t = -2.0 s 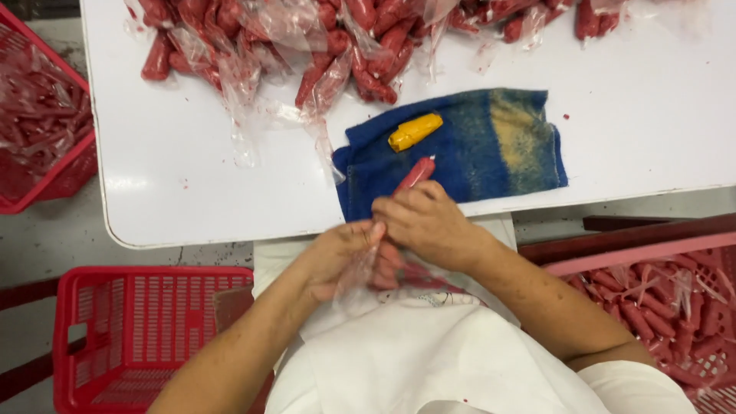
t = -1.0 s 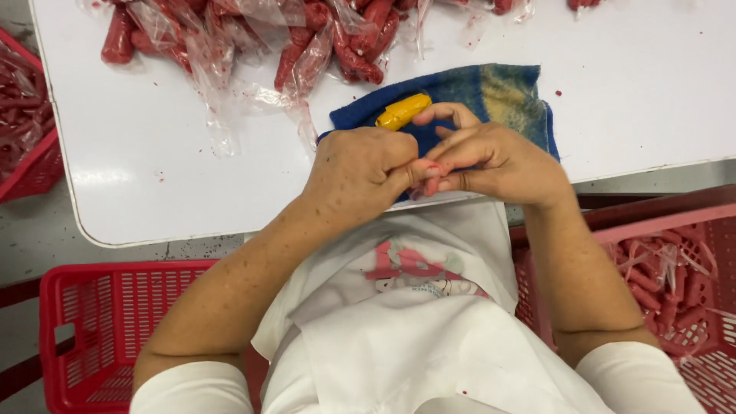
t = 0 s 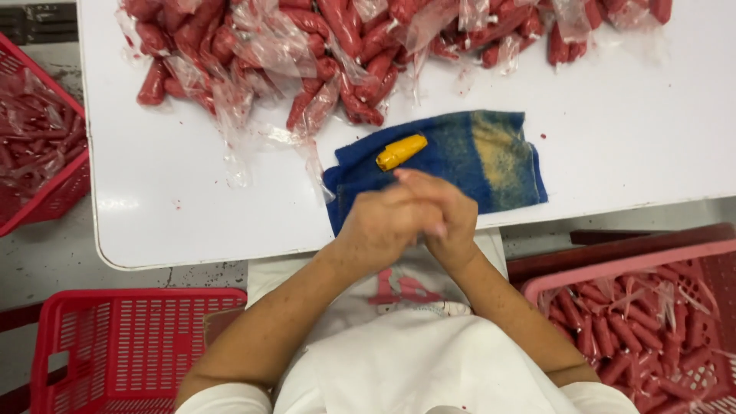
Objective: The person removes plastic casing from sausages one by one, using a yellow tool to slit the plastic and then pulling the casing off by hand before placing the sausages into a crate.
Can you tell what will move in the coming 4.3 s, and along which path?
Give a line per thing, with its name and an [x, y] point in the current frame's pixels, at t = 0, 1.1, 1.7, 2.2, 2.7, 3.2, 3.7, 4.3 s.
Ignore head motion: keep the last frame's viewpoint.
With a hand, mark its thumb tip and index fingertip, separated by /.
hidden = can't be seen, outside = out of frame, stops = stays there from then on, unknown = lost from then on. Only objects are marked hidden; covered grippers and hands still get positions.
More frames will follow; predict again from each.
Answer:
red sausage in plastic casing: hidden [357, 160] [402, 200] [393, 194] [388, 213] [412, 148] [449, 139] [442, 270]
left hand: [438, 224]/[449, 217] [376, 154]/[391, 128] [383, 120]/[399, 179] [296, 183]/[344, 99] [367, 141]/[394, 170] outside [346, 165]/[376, 175] [406, 281]/[396, 272]
right hand: [416, 226]/[404, 179] [424, 177]/[417, 118] [411, 197]/[408, 213] [406, 194]/[401, 215] [395, 204]/[399, 234] [437, 165]/[415, 184] [432, 168]/[421, 169] [456, 293]/[448, 303]

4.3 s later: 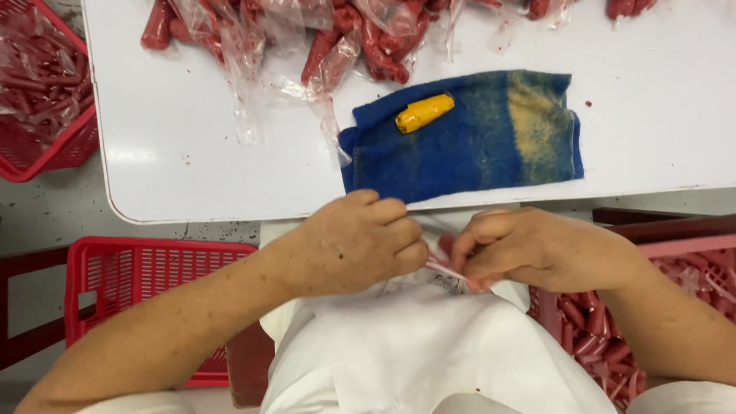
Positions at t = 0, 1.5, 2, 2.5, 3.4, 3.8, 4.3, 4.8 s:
red sausage in plastic casing: [458, 251] [454, 171] [550, 230] hidden hidden hidden hidden hidden
red sausage in plastic casing: hidden hidden hidden hidden [442, 154] [443, 178] [465, 151] [485, 147]
left hand: [419, 259]/[409, 249] [427, 171]/[414, 130] [507, 44]/[515, 39] [380, 1]/outside [490, 97]/[477, 123] [556, 47]/[579, 20] [492, 120]/[513, 128] [508, 145]/[521, 141]
right hand: [472, 277]/[462, 285] [430, 167]/[470, 150] [535, 215]/[523, 211] [477, 229]/[464, 182] [450, 147]/[446, 164] [459, 172]/[448, 201] [470, 141]/[465, 165] [467, 149]/[456, 152]

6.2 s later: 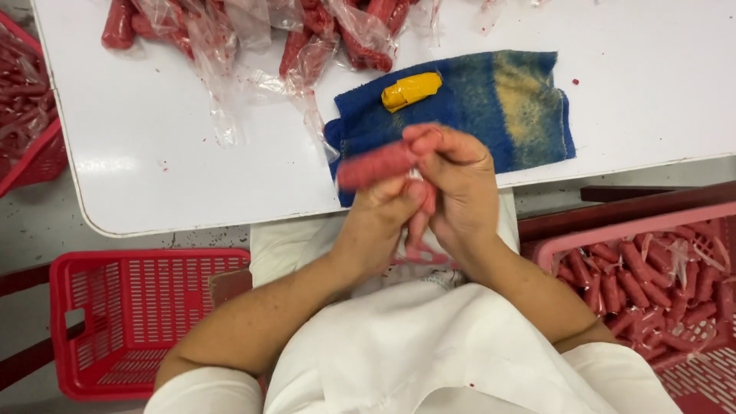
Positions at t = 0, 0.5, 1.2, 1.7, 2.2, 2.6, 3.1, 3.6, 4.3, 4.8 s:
red sausage in plastic casing: [377, 166] [422, 172] [446, 157] hidden hidden hidden hidden hidden hidden hidden
red sausage in plastic casing: hidden hidden hidden hidden [386, 123] [417, 144] [404, 169] [370, 225] [188, 188] [96, 168]
left hand: [421, 186]/[425, 214] [428, 183]/[407, 175] [436, 153]/[442, 140] outside [381, 145]/[383, 132] [425, 159]/[418, 138] [417, 184]/[394, 175] [350, 242]/[347, 244] [125, 202]/[234, 108] [114, 172]/[157, 133]
right hand: [422, 156]/[425, 151] [431, 181]/[416, 187] [426, 158]/[459, 139] [622, 287]/[641, 243] [470, 92]/[416, 70] [563, 107]/[658, 31] [456, 137]/[437, 151] [417, 263]/[441, 136] [401, 193]/outside outside

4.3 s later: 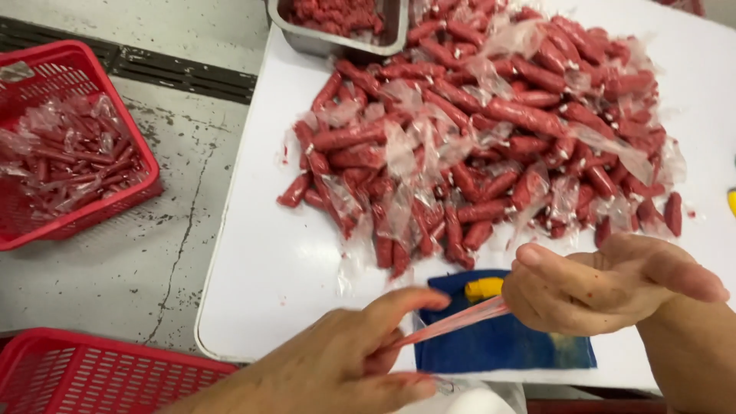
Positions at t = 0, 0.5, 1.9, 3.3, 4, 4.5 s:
red sausage in plastic casing: [385, 348] [311, 312] [504, 352] [506, 356] hidden hidden
left hand: [431, 383]/[447, 305] [341, 325]/[356, 293] [439, 325]/[450, 337] [516, 378]/[505, 344] [475, 261]/[510, 238] [552, 340]/[532, 350]
right hand: [514, 378]/[525, 246] [371, 41]/outside [495, 345]/[487, 350] [502, 338]/[508, 336] outside [592, 340]/[553, 278]

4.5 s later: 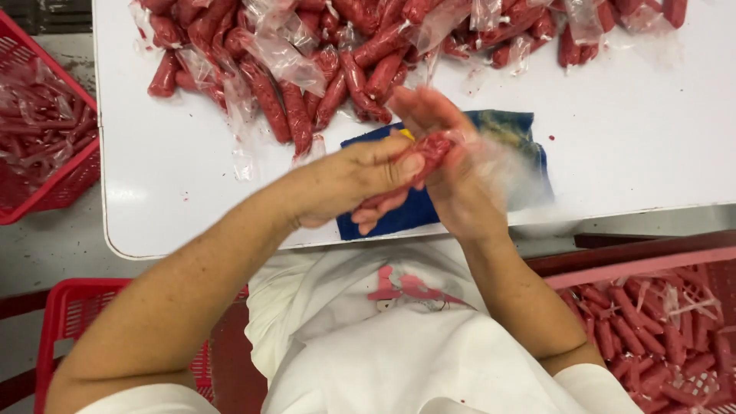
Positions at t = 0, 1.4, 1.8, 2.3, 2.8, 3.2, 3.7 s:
red sausage in plastic casing: [408, 170] [411, 314] [394, 157] [408, 205] [437, 193] [440, 209] hidden
left hand: [421, 165]/[416, 186] [396, 264]/[403, 275] [425, 191]/[422, 212] [431, 237]/[401, 199] [423, 186]/[428, 174] [437, 212]/[454, 186] [320, 100]/[327, 100]
right hand: [457, 150]/[423, 93] [452, 300]/[441, 310] [423, 162]/[420, 159] [420, 210]/[408, 213] [415, 190]/[436, 173] [435, 204]/[430, 187] [614, 335]/[599, 307]

